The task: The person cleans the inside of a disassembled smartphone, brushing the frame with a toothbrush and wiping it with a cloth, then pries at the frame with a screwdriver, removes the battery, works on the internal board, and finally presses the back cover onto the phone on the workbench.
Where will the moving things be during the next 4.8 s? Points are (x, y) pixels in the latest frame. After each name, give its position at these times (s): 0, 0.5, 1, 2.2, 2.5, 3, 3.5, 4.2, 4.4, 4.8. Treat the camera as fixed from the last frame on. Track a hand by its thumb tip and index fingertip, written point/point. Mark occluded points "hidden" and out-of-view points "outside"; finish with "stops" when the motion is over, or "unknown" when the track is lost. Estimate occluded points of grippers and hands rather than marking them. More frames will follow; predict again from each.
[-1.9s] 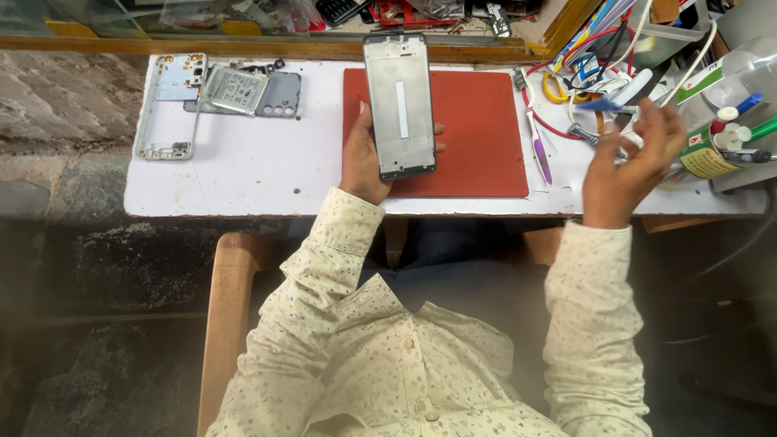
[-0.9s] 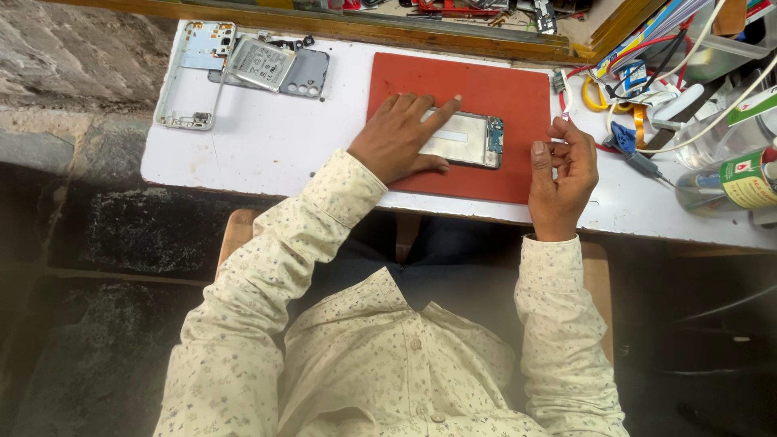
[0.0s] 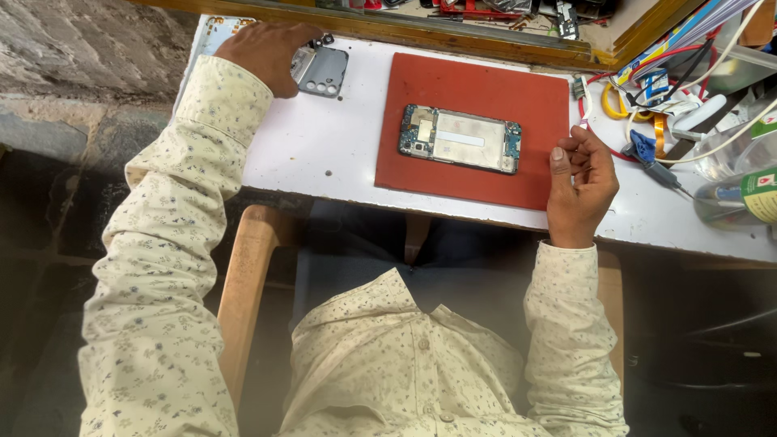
silver phone battery: (302, 63) (305, 68) (303, 66) (283, 17) (406, 114) (511, 160) (509, 145) (526, 113) (531, 105) (531, 105)
white phone housing frame: (209, 36) (209, 36) (209, 36) (209, 36) (209, 36) (209, 36) (209, 36) (224, 72) (223, 69) (195, 59)
left hand: (283, 83)/(314, 30) (284, 94)/(314, 36) (293, 100)/(307, 32) outside (397, 112)/(378, 67) (506, 176)/(494, 119) (491, 178)/(475, 108) (264, 111)/(193, 78) (261, 107)/(199, 74) (253, 92)/(186, 75)
right hand: (555, 149)/(571, 130) (553, 148)/(569, 131) (552, 149)/(568, 132) (555, 149)/(570, 131) (560, 156)/(575, 138) (531, 195)/(533, 153) (513, 183)/(524, 143) (455, 95)/(460, 72) (327, 73)/(324, 53) (302, 54)/(295, 38)

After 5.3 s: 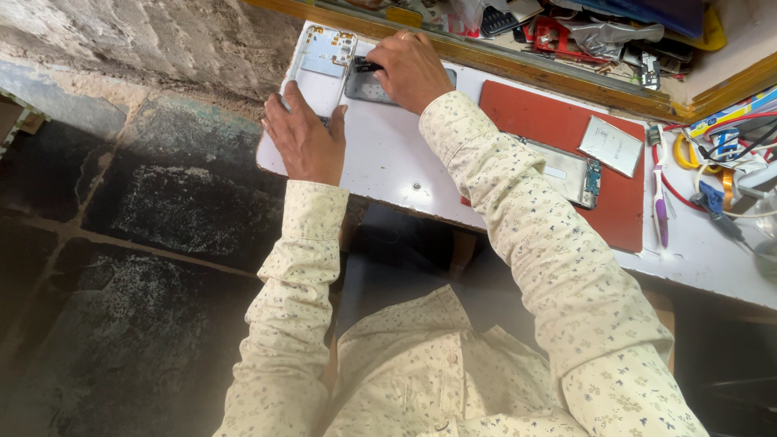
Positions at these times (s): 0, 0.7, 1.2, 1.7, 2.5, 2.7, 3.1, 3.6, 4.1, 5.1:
smartphone body with exposed circuit board: (554, 170) (554, 170) (554, 170) (554, 170) (554, 170) (561, 171) (547, 183) (540, 184) stops
black and orange flex cable: (365, 64) (366, 64) (363, 62) (457, 45) (620, 210) (620, 216) (610, 209) (570, 217) (564, 238) (544, 241)
left hand: (343, 109)/(288, 82) (349, 110)/(300, 97) (371, 120)/(361, 94) (369, 119)/(357, 92) (484, 198)/(491, 131) (494, 196)/(500, 123) (486, 208)/(492, 136) (511, 215)/(507, 188) (517, 241)/(517, 231) (511, 236)/(513, 236)
right hand: (375, 73)/(371, 61) (363, 75)/(358, 55) (368, 61)/(348, 33) (444, 15)/outside (661, 213)/(676, 203) (647, 216)/(663, 200) (640, 208)/(650, 191) (603, 219)/(613, 206) (587, 247)/(602, 234) (533, 260)/(545, 250)

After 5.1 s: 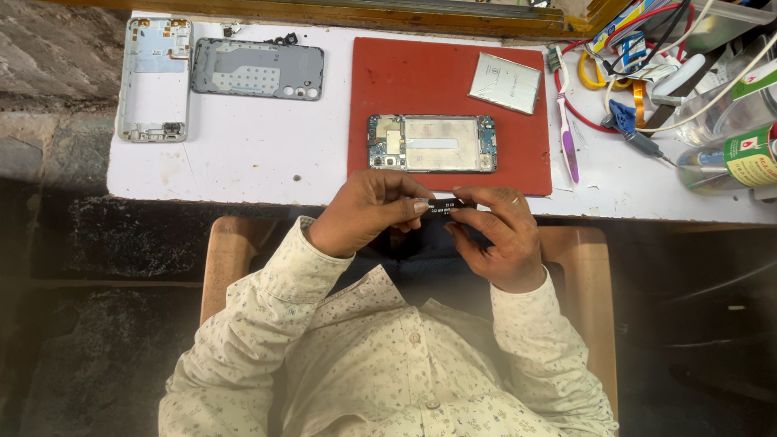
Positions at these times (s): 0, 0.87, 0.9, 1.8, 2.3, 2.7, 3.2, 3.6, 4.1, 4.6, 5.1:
black and orange flex cable: (446, 206) (448, 122) (445, 121) (436, 129) (436, 130) (433, 127) (466, 105) (466, 105) (466, 105) (466, 105) (443, 99)
purple and white toothbrush: (563, 118) (563, 118) (563, 118) (563, 118) (563, 118) (563, 118) (565, 104) (514, 159) (422, 147) (429, 168) (437, 83)
left hand: (421, 205)/(427, 203) (380, 128)/(384, 116) (379, 129)/(385, 116) (380, 150)/(395, 123) (390, 157)/(402, 130) (389, 155)/(400, 126) (386, 153)/(390, 112) (386, 150)/(394, 122) (388, 153)/(396, 121) (387, 150)/(396, 122) (390, 143)/(394, 119)
right hand: (452, 224)/(456, 213) (476, 139)/(475, 127) (471, 138)/(469, 126) (456, 140)/(455, 133) (453, 145)/(451, 132) (444, 140)/(446, 129) (559, 128)/(579, 119) (529, 189)/(530, 164) (449, 194)/(443, 160) (458, 205)/(450, 172) (452, 112)/(454, 90)

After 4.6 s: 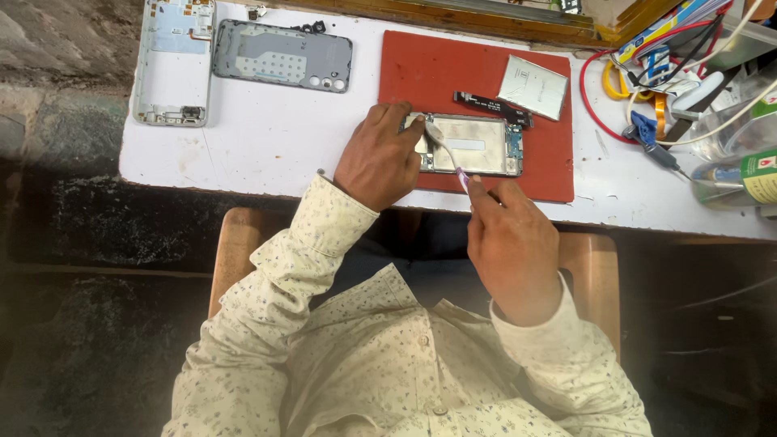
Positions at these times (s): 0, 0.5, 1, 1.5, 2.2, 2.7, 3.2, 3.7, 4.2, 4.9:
smartphone body with exposed circuit board: (460, 144) (456, 144) (460, 146) (461, 146) (461, 146) (461, 146) (461, 146) (461, 146) (458, 142) (442, 142)
black and orange flex cable: (493, 107) (468, 99) (485, 76) (405, 162) (399, 176) (396, 155) (423, 149) (464, 162) (479, 155) (454, 135)
purple and white toothbrush: (458, 169) (467, 83) (505, 38) (500, 96) (471, 131) (581, 121) (607, 115) (614, 137) stops
left hand: (406, 148)/(417, 119) (410, 140)/(415, 117) (420, 127)/(417, 96) (407, 119)/(419, 120) (402, 132)/(422, 135) (403, 122)/(417, 126) (397, 113)/(403, 128) (444, 158)/(455, 147) (430, 176)/(436, 107) (419, 192)/(410, 109)
right hand: (478, 207)/(472, 174) (474, 113)/(479, 90) (497, 67)/(501, 46) (500, 140)/(479, 122) (490, 160)/(487, 130) (577, 131)/(575, 108) (630, 137)/(642, 115) (487, 176)/(476, 163) (483, 174)/(490, 159) (463, 152)/(464, 133)

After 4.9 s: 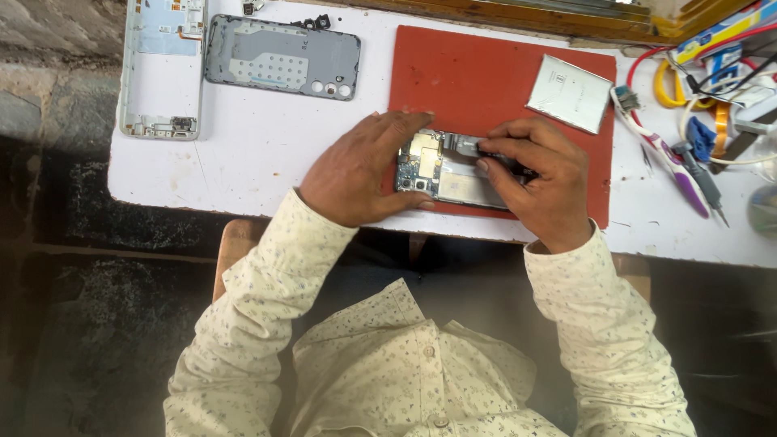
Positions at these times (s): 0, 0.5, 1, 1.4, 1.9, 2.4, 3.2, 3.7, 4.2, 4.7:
smartphone body with exposed circuit board: (459, 174) (459, 159) (455, 152) (457, 155) (450, 171) (453, 174) (454, 165) (456, 164) (454, 164) (448, 177)
black and orange flex cable: (474, 147) (471, 163) (469, 166) (468, 166) (475, 155) (487, 131) (489, 127) (492, 126) (490, 128) (481, 147)
left hand: (432, 207)/(426, 116) (449, 219)/(425, 140) (450, 221)/(431, 147) (451, 222)/(443, 158) (458, 206)/(452, 147) (471, 197)/(465, 141) (471, 189)/(469, 138) (474, 188)/(471, 134) (472, 184)/(469, 141) (460, 200)/(457, 146)
right hand: (483, 164)/(485, 143) (484, 175)/(484, 156) (482, 179)/(482, 160) (479, 178)/(479, 162) (490, 168)/(488, 160) (488, 126)/(496, 117) (488, 121)/(493, 113) (490, 119)/(494, 111) (487, 114)/(490, 106) (506, 160)/(505, 151)

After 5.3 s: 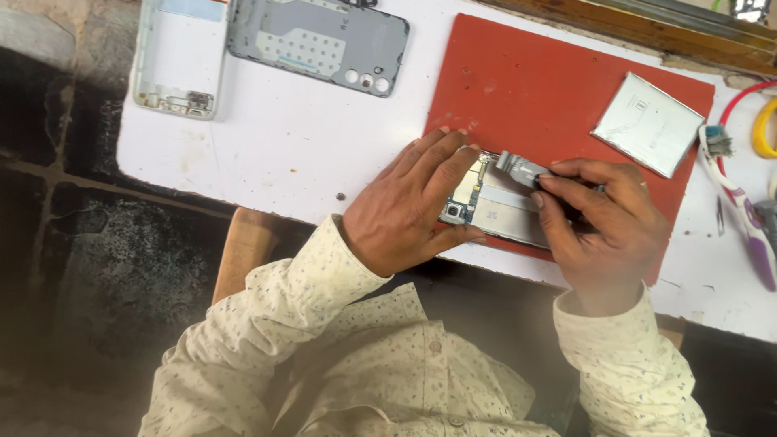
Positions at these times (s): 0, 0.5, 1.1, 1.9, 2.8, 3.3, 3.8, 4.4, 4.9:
smartphone body with exposed circuit board: (504, 204) (502, 204) (503, 204) (501, 203) (501, 201) (511, 194) (516, 189) (525, 190) (526, 192)
silver phone battery: (648, 124) (648, 124) (648, 124) (648, 124) (648, 124) (648, 124) (648, 124) (637, 120) outside
black and orange flex cable: (528, 172) (511, 183) (512, 183) (511, 183) (513, 183) (531, 188) (538, 191) (538, 191) (569, 168)
left hand: (482, 238)/(470, 146) (482, 243)/(470, 160) (485, 242)/(471, 155) (483, 242)/(482, 172) (486, 236)/(480, 167) (482, 225)/(478, 156) (477, 216)/(474, 133) (493, 162)/(538, 137) (486, 164)/(546, 128)
right hand: (541, 191)/(549, 181) (527, 198)/(530, 182) (528, 198)/(532, 182) (526, 198)/(530, 184) (524, 197)/(531, 175) (592, 186)/(630, 150) (672, 223)/(694, 211) (608, 149)/(642, 70) outside

